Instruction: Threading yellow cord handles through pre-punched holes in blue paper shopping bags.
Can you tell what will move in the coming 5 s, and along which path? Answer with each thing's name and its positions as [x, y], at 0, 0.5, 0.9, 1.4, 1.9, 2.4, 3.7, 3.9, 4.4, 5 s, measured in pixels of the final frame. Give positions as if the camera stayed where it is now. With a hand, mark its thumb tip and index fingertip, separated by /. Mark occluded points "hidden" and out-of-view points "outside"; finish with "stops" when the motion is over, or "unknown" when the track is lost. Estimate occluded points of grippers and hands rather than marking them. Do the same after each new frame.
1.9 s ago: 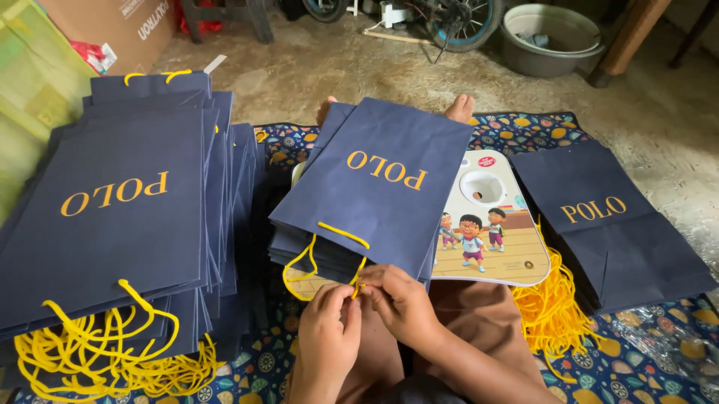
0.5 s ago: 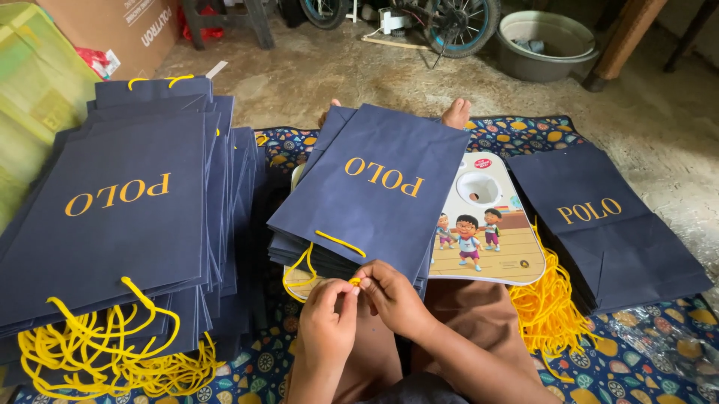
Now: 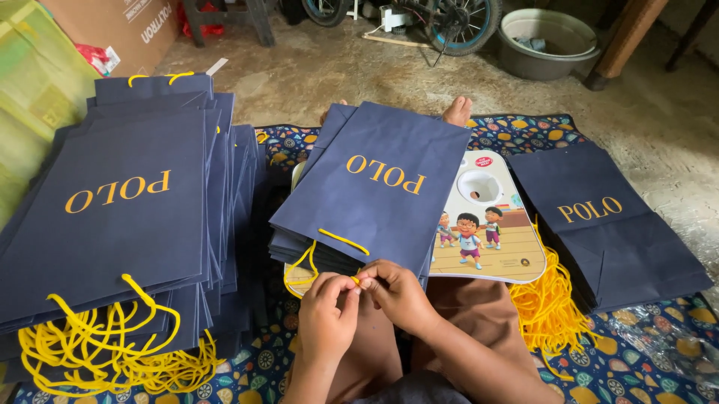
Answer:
yellow cord handle: [334, 261] [336, 262] [337, 263] [340, 264] [340, 263] [341, 264] [341, 271] stops
left hand: [355, 291]/[352, 286] [352, 292]/[347, 290] [349, 294]/[345, 291] [352, 290]/[348, 288] [347, 287]/[346, 290] [348, 288]/[346, 292] [364, 298]/[357, 297] [363, 300]/[355, 302] [360, 301]/[355, 283] [351, 294]/[342, 289]

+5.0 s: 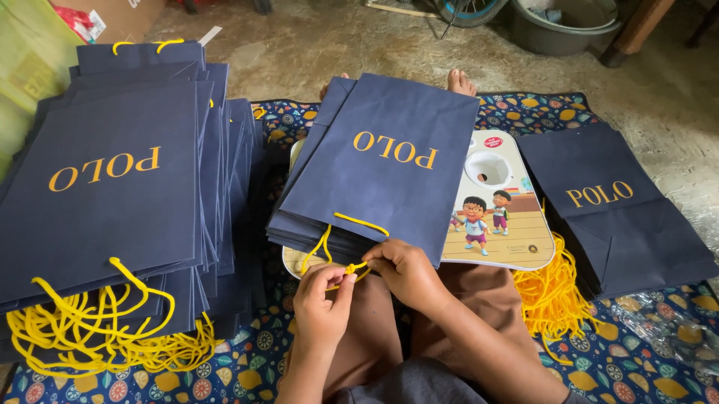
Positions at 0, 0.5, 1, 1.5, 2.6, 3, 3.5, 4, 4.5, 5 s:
left hand: [353, 277]/[343, 272] [350, 277]/[347, 274] [358, 279]/[355, 277] [361, 283]/[358, 283] [369, 283]/[364, 278] [371, 283]/[365, 288] [373, 287]/[369, 293] [368, 282]/[360, 270] [370, 289]/[365, 274] [369, 285]/[359, 278]
right hand: [376, 264]/[370, 262] [373, 266]/[368, 262] [365, 280]/[359, 276] [372, 288]/[365, 280] [377, 278]/[366, 269] [384, 274]/[369, 268] [385, 267]/[373, 266] [381, 265]/[374, 259] [374, 281]/[368, 275] [374, 286]/[370, 281]

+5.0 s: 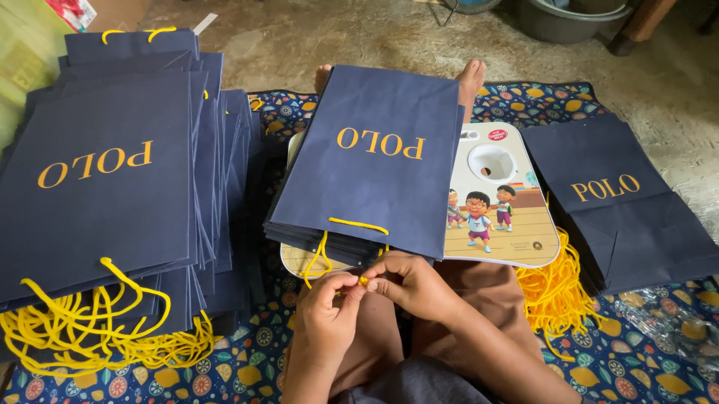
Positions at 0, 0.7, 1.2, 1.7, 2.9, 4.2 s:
left hand: [365, 285]/[355, 278] [359, 285]/[353, 284] [364, 286]/[357, 286] [341, 276]/[324, 263] [335, 268]/[335, 262] [326, 255]/[327, 251]
right hand: [371, 285]/[367, 280] [369, 283]/[362, 282] [376, 288]/[365, 284] [372, 283]/[365, 271] [356, 283]/[348, 272] [353, 272]/[347, 263]

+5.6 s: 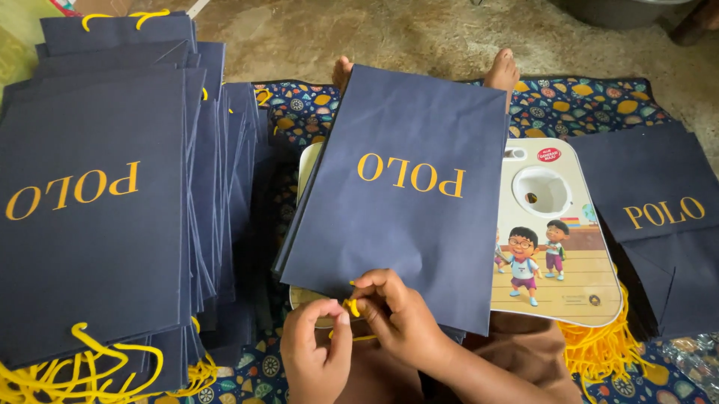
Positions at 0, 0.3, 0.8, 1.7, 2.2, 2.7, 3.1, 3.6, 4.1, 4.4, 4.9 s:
navy POLO paper bag: [404, 191] [405, 189] [404, 187] [402, 188] [403, 192] [389, 196] stops
yellow cord handle: [354, 307] [350, 306] [349, 303] [334, 317] [335, 328] [337, 335] [336, 339] [352, 347] [354, 347] [351, 348] [353, 354]
left hand: [344, 321]/[334, 305] [345, 315]/[334, 303] [352, 311]/[343, 308] [340, 334]/[322, 297] [338, 338]/[331, 338] [327, 359]/[320, 344] [314, 355]/[307, 349] [324, 360]/[323, 358] [320, 358]/[324, 359] [319, 362]/[321, 364] [324, 363]/[326, 369]
right hand: [361, 308]/[360, 284] [362, 306]/[364, 284] [360, 306]/[360, 285] [350, 314]/[342, 307] [350, 318]/[344, 313] [354, 322]/[340, 321] [350, 325]/[341, 324] [339, 358]/[335, 358] [342, 356]/[328, 354] [338, 359]/[319, 350] [339, 365]/[328, 369]

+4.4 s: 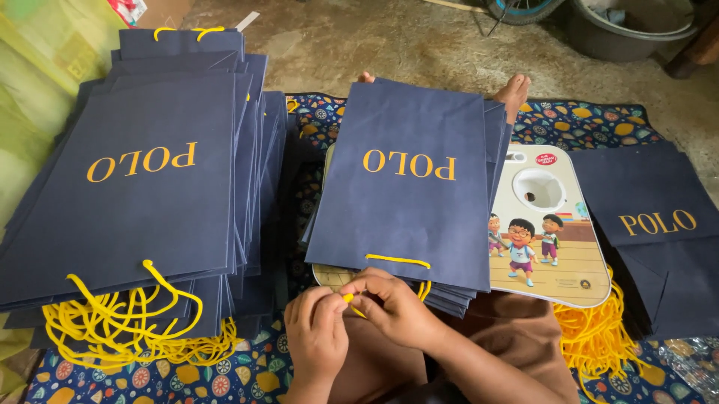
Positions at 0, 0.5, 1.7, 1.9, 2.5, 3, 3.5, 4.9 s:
yellow cord handle: [368, 293] [370, 297] [371, 301] [372, 301] [372, 298] [382, 274] [377, 274] [397, 301]
left hand: [342, 303]/[344, 303] [345, 304]/[348, 307] [354, 314]/[347, 319] [351, 317]/[348, 320] [349, 325]/[351, 327] [399, 320]/[397, 304] [414, 317]/[411, 292] [313, 285]/[298, 273]
right hand: [358, 301]/[342, 293] [358, 306]/[349, 305] [361, 309]/[351, 304] [360, 309]/[350, 303] [363, 312]/[352, 300] [400, 273]/[396, 260] [401, 282]/[396, 278] [483, 283]/[493, 249]

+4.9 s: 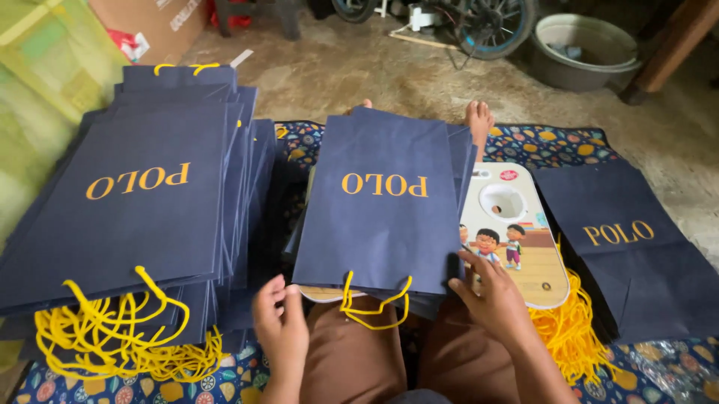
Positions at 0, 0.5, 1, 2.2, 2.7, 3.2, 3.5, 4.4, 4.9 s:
navy POLO paper bag: [382, 196] [365, 213] [358, 171] [136, 191] stops
yellow cord handle: [375, 307] [370, 334] [338, 325] [99, 299] [99, 299] [99, 299] [99, 299] hidden hidden
navy POLO paper bag: hidden [412, 191] [412, 191] [412, 191] [412, 191] [374, 186] [402, 173] [435, 148] [416, 144]
left hand: [295, 293]/[281, 283] [315, 296]/[303, 291] [284, 311]/[269, 297] [202, 279]/[114, 295] [261, 296]/[199, 291] [356, 306]/[339, 279] [370, 299]/[360, 278] [376, 245]/[367, 233] [374, 244]/[370, 232]
right hand: [454, 287]/[461, 255] [458, 298]/[459, 266] [403, 289]/[404, 256] [249, 291]/[246, 248] [337, 303]/[329, 285] [395, 289]/[395, 257] [408, 278]/[411, 259] [515, 256]/[515, 249] [479, 240]/[479, 237]

